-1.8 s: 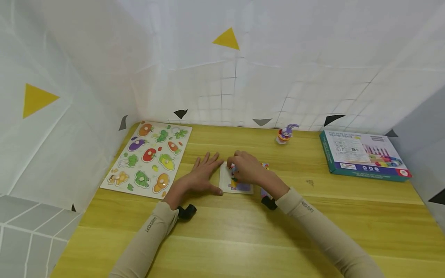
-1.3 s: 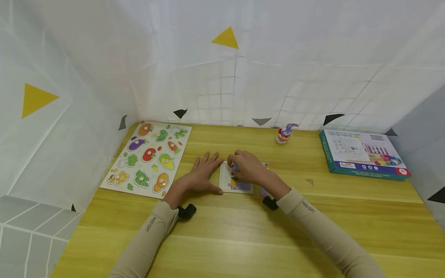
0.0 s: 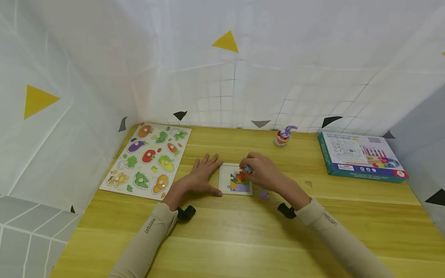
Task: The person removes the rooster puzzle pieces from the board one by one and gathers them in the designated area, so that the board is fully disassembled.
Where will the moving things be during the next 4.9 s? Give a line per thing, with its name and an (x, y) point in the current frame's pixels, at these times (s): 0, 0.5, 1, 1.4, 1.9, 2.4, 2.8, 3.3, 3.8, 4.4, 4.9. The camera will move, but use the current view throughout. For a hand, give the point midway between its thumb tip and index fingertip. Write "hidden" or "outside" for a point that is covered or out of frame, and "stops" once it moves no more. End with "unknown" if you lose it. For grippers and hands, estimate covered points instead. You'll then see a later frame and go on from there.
blue and purple puzzle piece: (248, 169) (262, 168) (276, 166) (278, 168) stops
right hand: (247, 172) (262, 170) (276, 169) (277, 170) (279, 170) (279, 171) (276, 171) (263, 172) (252, 175) (241, 178) (237, 179)

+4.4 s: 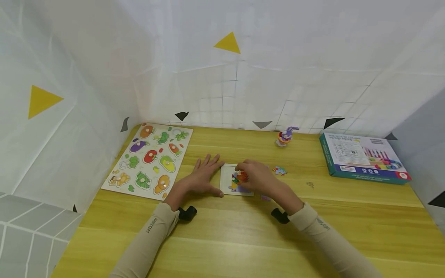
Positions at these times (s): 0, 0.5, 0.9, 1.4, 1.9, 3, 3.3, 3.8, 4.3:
dark green and orange puzzle piece: (237, 178) (236, 177) (236, 177) (236, 176) (237, 176) (251, 178) (259, 179) (267, 180) (276, 182)
right hand: (242, 179) (238, 180) (238, 180) (237, 180) (237, 180) (253, 183) (261, 183) (267, 187) (278, 187)

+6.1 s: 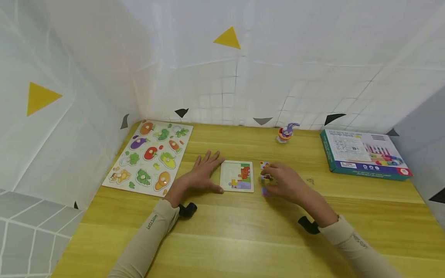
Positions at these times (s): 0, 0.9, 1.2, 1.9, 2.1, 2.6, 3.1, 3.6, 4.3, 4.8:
yellow and purple puzzle piece: (235, 185) (235, 185) (235, 185) (236, 183) (236, 184) (236, 183) (237, 183) (245, 185) (264, 189) (275, 189)
right hand: (268, 182) (248, 184) (242, 184) (237, 186) (237, 186) (237, 187) (238, 185) (244, 188) (266, 193) (277, 195)

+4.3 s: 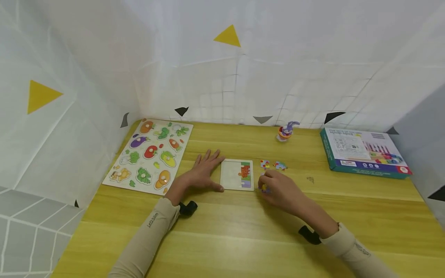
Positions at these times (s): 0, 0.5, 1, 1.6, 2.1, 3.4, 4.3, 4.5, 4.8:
yellow and purple puzzle piece: (264, 187) (276, 188) (281, 191) stops
right hand: (266, 192) (277, 193) (282, 194) (283, 195) (281, 191) (251, 174) (244, 173) stops

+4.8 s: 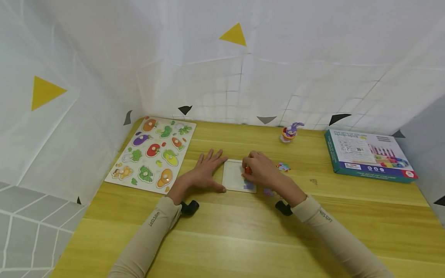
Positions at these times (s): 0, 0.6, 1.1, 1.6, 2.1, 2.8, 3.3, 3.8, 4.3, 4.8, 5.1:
green and red puzzle piece: (248, 168) (248, 166) (249, 166) (249, 166) (254, 166) (268, 167) (282, 167) (292, 167) (297, 168) stops
right hand: (248, 173) (250, 168) (250, 169) (250, 168) (255, 169) (270, 171) (282, 169) (292, 170) (298, 171) stops

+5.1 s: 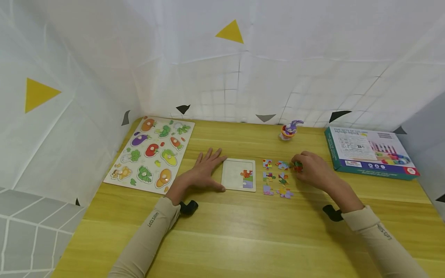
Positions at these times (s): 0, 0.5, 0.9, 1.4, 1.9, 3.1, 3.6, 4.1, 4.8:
right hand: (299, 169) (298, 168) (293, 168) (285, 168) (276, 169) (257, 172) (250, 175) stops

